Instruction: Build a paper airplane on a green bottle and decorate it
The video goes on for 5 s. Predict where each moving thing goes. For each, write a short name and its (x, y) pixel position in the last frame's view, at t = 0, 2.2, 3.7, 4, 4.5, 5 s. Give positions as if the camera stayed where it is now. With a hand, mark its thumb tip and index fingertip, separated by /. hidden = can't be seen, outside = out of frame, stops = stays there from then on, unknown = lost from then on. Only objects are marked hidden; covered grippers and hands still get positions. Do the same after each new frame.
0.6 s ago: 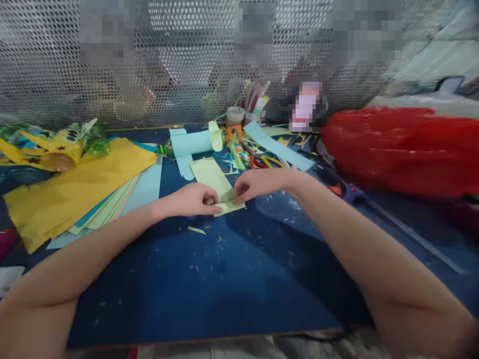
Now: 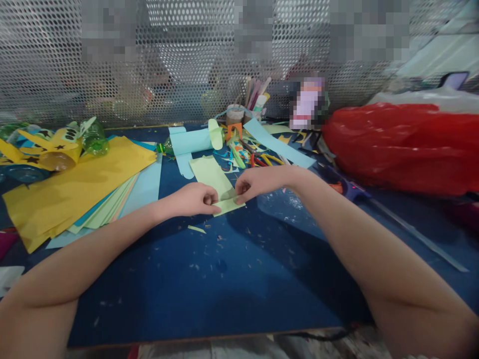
light green paper sheet: (215, 184) (227, 187) (229, 191) stops
left hand: (220, 212)/(212, 208) (208, 193)/(206, 194) (199, 193)/(197, 188) (200, 193)/(198, 186) (218, 207)/(236, 197) (235, 221)/(235, 196)
right hand: (237, 204)/(243, 202) (256, 202)/(250, 193) (255, 184)/(269, 183) (255, 183)/(267, 184) stops

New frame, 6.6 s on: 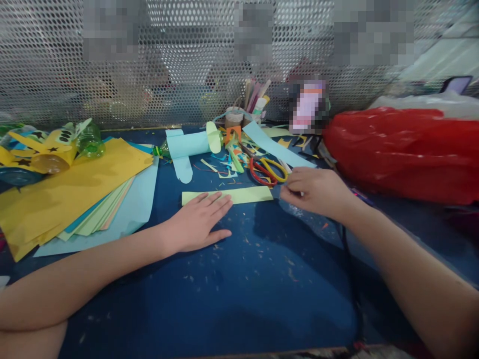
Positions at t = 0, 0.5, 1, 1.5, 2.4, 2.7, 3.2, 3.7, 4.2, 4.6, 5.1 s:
light green paper sheet: (228, 196) (229, 196) (227, 196) (227, 197) (228, 197) (224, 194) (230, 182) (239, 208) (238, 203) (235, 198) (210, 160)
red and yellow scissors: (261, 167) (261, 167) (261, 167) (261, 167) (261, 167) (261, 167) (261, 167) (261, 167) (262, 166) (263, 167) (289, 166)
left hand: (233, 233)/(233, 203) (230, 227)/(227, 206) (190, 222)/(189, 214) (181, 218)/(177, 221) (202, 203)/(203, 194) (205, 172)/(208, 192) (223, 182)/(219, 168) (233, 202)/(227, 172) (230, 196)/(232, 188) (227, 191)/(227, 192) (202, 157)/(201, 161)
right hand: (277, 188)/(292, 202) (253, 206)/(241, 204) (254, 206)/(241, 204) (254, 205)/(241, 204) (250, 201)/(243, 187) (258, 195)/(260, 195) (251, 190)/(253, 192) (248, 191)/(249, 192) (268, 172)/(268, 169) (270, 175)/(270, 175) (266, 173)/(263, 178)

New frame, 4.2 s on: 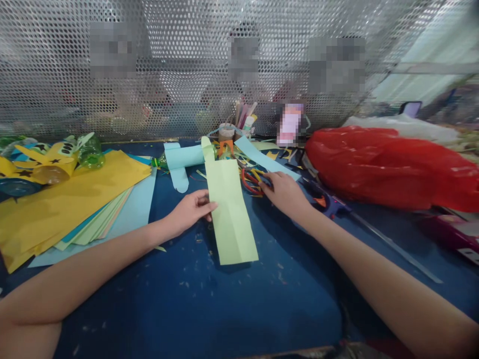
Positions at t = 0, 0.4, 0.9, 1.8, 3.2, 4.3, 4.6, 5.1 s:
light green paper sheet: (231, 210) (228, 206) (205, 171) (178, 139) (181, 139) (183, 139) (184, 136) (181, 133)
red and yellow scissors: (252, 177) (254, 177) (273, 177) (244, 207) (245, 208) (243, 205) (231, 190) (229, 185)
left hand: (223, 204)/(226, 197) (221, 199)/(220, 201) (198, 168)/(197, 173) (172, 145)/(172, 152) (174, 146)/(174, 149) (183, 148)/(182, 148) (183, 146)/(184, 146) (180, 146)/(182, 143)
right hand: (258, 182)/(258, 179) (260, 185)/(261, 185) (253, 183)/(252, 188) (242, 214)/(242, 226) (241, 214)/(254, 225) (239, 210)/(251, 226) (233, 196)/(231, 218) (226, 188)/(229, 209)

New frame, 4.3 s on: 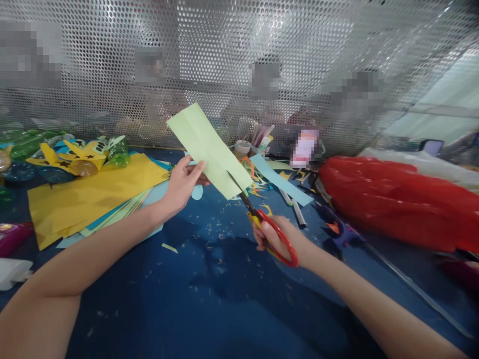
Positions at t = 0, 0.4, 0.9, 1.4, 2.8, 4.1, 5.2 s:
light green paper sheet: (210, 151) (211, 149) (209, 146) (210, 148) (212, 157) (219, 168) (214, 175)
red and yellow scissors: (259, 217) (251, 201) (248, 197) hidden (246, 202) (247, 202) hidden
left hand: (210, 158)/(206, 158) (210, 157)/(209, 157) (207, 157)/(208, 154) (208, 157)/(209, 156) (209, 158)/(208, 159) (218, 169)/(214, 162) (215, 163)/(211, 156)
right hand: (255, 221)/(263, 239) (252, 207)/(245, 228) (245, 199)/(244, 220) unknown

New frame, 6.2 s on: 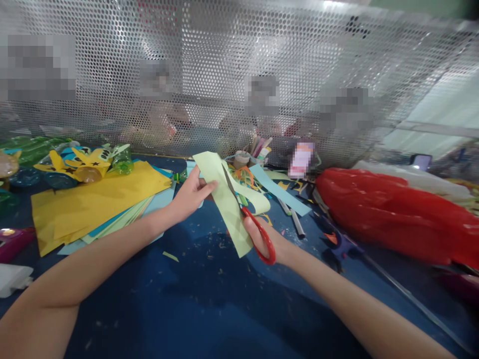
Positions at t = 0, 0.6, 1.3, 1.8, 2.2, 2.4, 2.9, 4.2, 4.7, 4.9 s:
light green paper sheet: (225, 199) (222, 199) (224, 202) (225, 202) (224, 202) (224, 202) (220, 202) (226, 208) stops
left hand: (220, 180)/(216, 165) (215, 174)/(212, 160) (216, 177)/(211, 153) (216, 177)/(212, 153) (215, 178)/(213, 162) (217, 177)/(215, 165) (209, 166)/(205, 163) (221, 175)/(222, 176) (220, 175)/(223, 176) (223, 177)/(226, 177)

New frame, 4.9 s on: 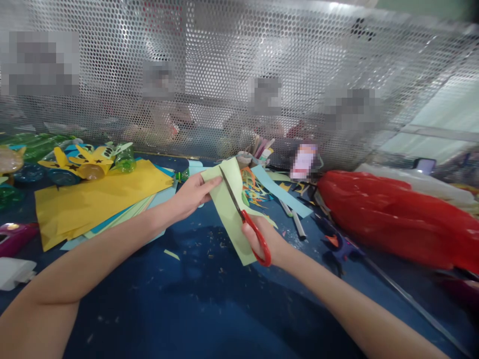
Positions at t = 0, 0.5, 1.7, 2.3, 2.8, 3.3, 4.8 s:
light green paper sheet: (229, 210) (231, 214) (233, 224) (224, 222) (222, 202) (225, 202) (250, 182)
red and yellow scissors: (245, 215) (245, 214) (250, 212) (275, 191) (265, 202) (271, 206) (271, 206)
left hand: (225, 176)/(229, 177) (227, 181)/(230, 180) (232, 189)/(232, 180) (223, 184)/(221, 182) (220, 172)/(216, 173) (215, 171)/(212, 171) (208, 183)/(214, 181)
right hand: (237, 223)/(249, 233) (239, 222)/(250, 231) (262, 202)/(237, 238) (261, 185)/(271, 205) (254, 199)/(260, 197) (235, 213)/(240, 215) (273, 189)/(273, 190)

